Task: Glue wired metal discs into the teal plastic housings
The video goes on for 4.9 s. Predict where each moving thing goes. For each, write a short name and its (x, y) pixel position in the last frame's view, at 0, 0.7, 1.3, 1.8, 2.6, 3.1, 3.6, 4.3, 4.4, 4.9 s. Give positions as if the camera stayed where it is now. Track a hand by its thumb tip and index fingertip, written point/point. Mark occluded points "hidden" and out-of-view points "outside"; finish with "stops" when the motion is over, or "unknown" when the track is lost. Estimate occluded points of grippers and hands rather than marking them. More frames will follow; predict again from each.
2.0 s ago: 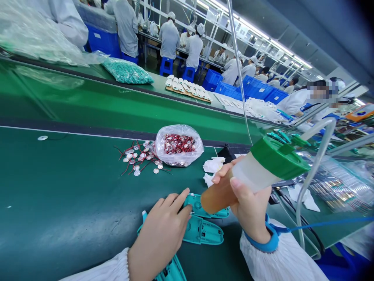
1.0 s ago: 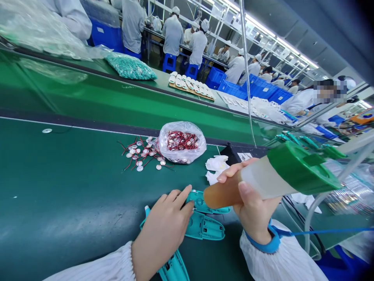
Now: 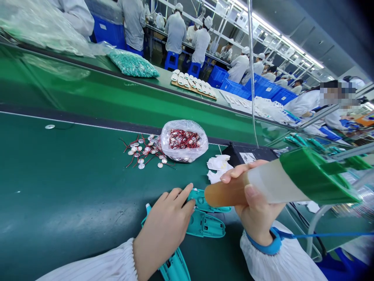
glue syringe with green cap: (273, 182) (273, 180) (269, 174) (272, 176) (277, 179) (278, 179) (280, 178) (273, 188) (272, 188) (266, 185)
left hand: (185, 208)/(192, 208) (185, 208)/(192, 208) (186, 208)/(192, 208) (187, 207)/(194, 206) (187, 208)/(194, 207) (186, 209)/(193, 206) (187, 208)/(194, 206) (181, 209)/(186, 212) (182, 207)/(186, 212) (182, 206)/(184, 214)
right hand: (246, 182)/(253, 167) (250, 181)/(254, 167) (248, 176)/(252, 165) (250, 176)/(255, 162) (251, 177)/(257, 164) (252, 178)/(258, 165) (257, 178)/(262, 165) (266, 194)/(256, 176) (261, 195)/(254, 176) (255, 194)/(246, 175)

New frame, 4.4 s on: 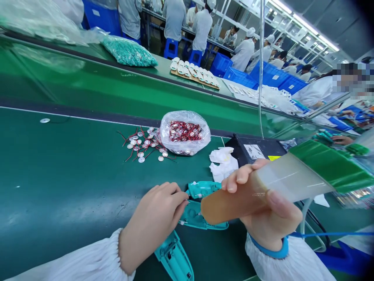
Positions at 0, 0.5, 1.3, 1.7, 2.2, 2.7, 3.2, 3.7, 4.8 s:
glue syringe with green cap: (283, 182) (275, 178) (279, 201) (275, 194) (276, 195) (276, 198) (270, 184) (273, 183) (271, 179)
right hand: (270, 190)/(261, 169) (263, 189)/(253, 167) (258, 215)/(251, 181) (261, 207)/(253, 177) (253, 206)/(247, 176) (258, 207)/(248, 177) (258, 197)/(250, 173) (263, 195)/(254, 171) (257, 195)/(247, 172)

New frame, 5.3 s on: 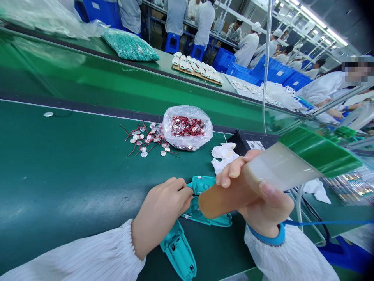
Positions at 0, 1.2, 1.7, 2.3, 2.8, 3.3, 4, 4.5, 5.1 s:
glue syringe with green cap: (275, 172) (303, 169) (307, 172) (297, 185) (275, 185) (271, 194) (257, 200) (260, 212) (257, 207)
teal plastic housing: (202, 212) (209, 215) stops
teal plastic housing: (175, 240) (171, 237) (186, 230) (193, 229) (193, 230) (195, 229) (196, 230) stops
left hand: (187, 195)/(188, 201) (160, 230)/(177, 209) (182, 234)/(193, 203) (188, 242)/(195, 193) (189, 247)/(195, 195) (183, 230)/(194, 196) stops
right hand: (262, 183)/(253, 162) (290, 179)/(276, 158) (289, 185)/(277, 162) (299, 197)/(272, 168) (265, 198)/(251, 174) (249, 211)/(239, 179) (235, 217)/(228, 182) (246, 227)/(233, 183) (251, 223)/(232, 182)

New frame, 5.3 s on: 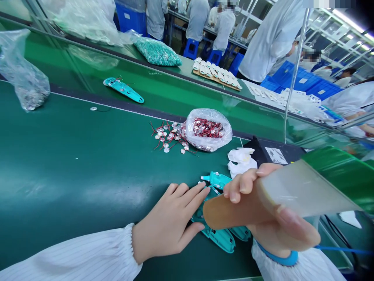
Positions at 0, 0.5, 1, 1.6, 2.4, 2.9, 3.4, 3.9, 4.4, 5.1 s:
glue syringe with green cap: (291, 192) (298, 184) (297, 183) (297, 179) (351, 178) (346, 177) (328, 175) (329, 177) (328, 174) (328, 174)
teal plastic housing: (212, 226) (211, 224) (211, 225) (211, 224) (199, 228) stops
left hand: (202, 225)/(210, 193) (202, 226)/(212, 195) (202, 225)/(212, 195) (201, 225)/(212, 193) (189, 216)/(209, 183) (212, 190)/(214, 189) stops
right hand: (283, 207)/(270, 180) (283, 201)/(271, 177) (284, 200)/(268, 175) (288, 190)/(267, 166) (366, 179)/(337, 162) (327, 185)/(315, 167) (309, 184)/(294, 166) (310, 184)/(297, 168) (308, 183)/(294, 169) (304, 183)/(294, 168)

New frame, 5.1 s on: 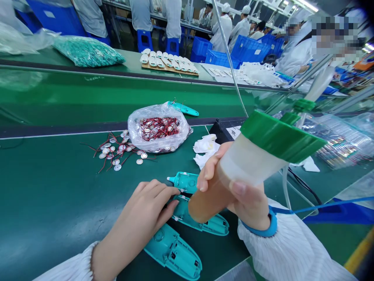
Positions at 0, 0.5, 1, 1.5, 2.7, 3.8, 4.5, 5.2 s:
glue syringe with green cap: (251, 162) (251, 162) (252, 161) (247, 159) (297, 124) (239, 120) (242, 118) (242, 118)
left hand: (176, 200)/(181, 197) (176, 199)/(180, 196) (177, 200)/(181, 196) (178, 201)/(181, 198) (173, 198)/(177, 197) (170, 196)/(175, 194) (149, 121)/(149, 121) (195, 176)/(187, 172)
right hand: (229, 183)/(225, 162) (230, 182)/(225, 159) (231, 182)/(227, 161) (233, 174)/(228, 156) (325, 104)/(302, 108) (251, 105)/(249, 110) (256, 144)/(251, 166) (201, 177)/(200, 182)

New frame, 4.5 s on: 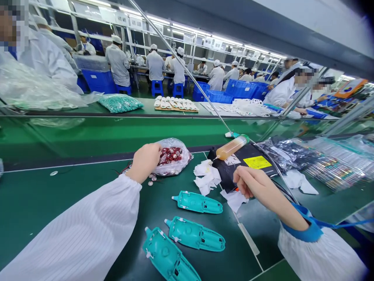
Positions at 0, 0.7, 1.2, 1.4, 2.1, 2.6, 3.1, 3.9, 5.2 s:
wired metal disc: hidden (192, 193) (194, 201) (194, 202) (194, 202) (193, 201) (193, 201) (193, 201) hidden
left hand: (161, 151)/(161, 151) (194, 192)/(188, 189) (185, 191)/(186, 190) (184, 195)/(187, 195) (185, 194)/(187, 194) (185, 194)/(187, 194) (184, 194)/(187, 193) (166, 156)/(163, 154) (193, 205)/(196, 213)
right hand: (235, 167)/(237, 185) (199, 194)/(198, 198) (204, 201)/(202, 207) (204, 201)/(202, 207) (201, 200)/(199, 203) (201, 202)/(195, 206) (200, 202)/(195, 207) (222, 196)/(213, 198) (199, 207)/(199, 212)

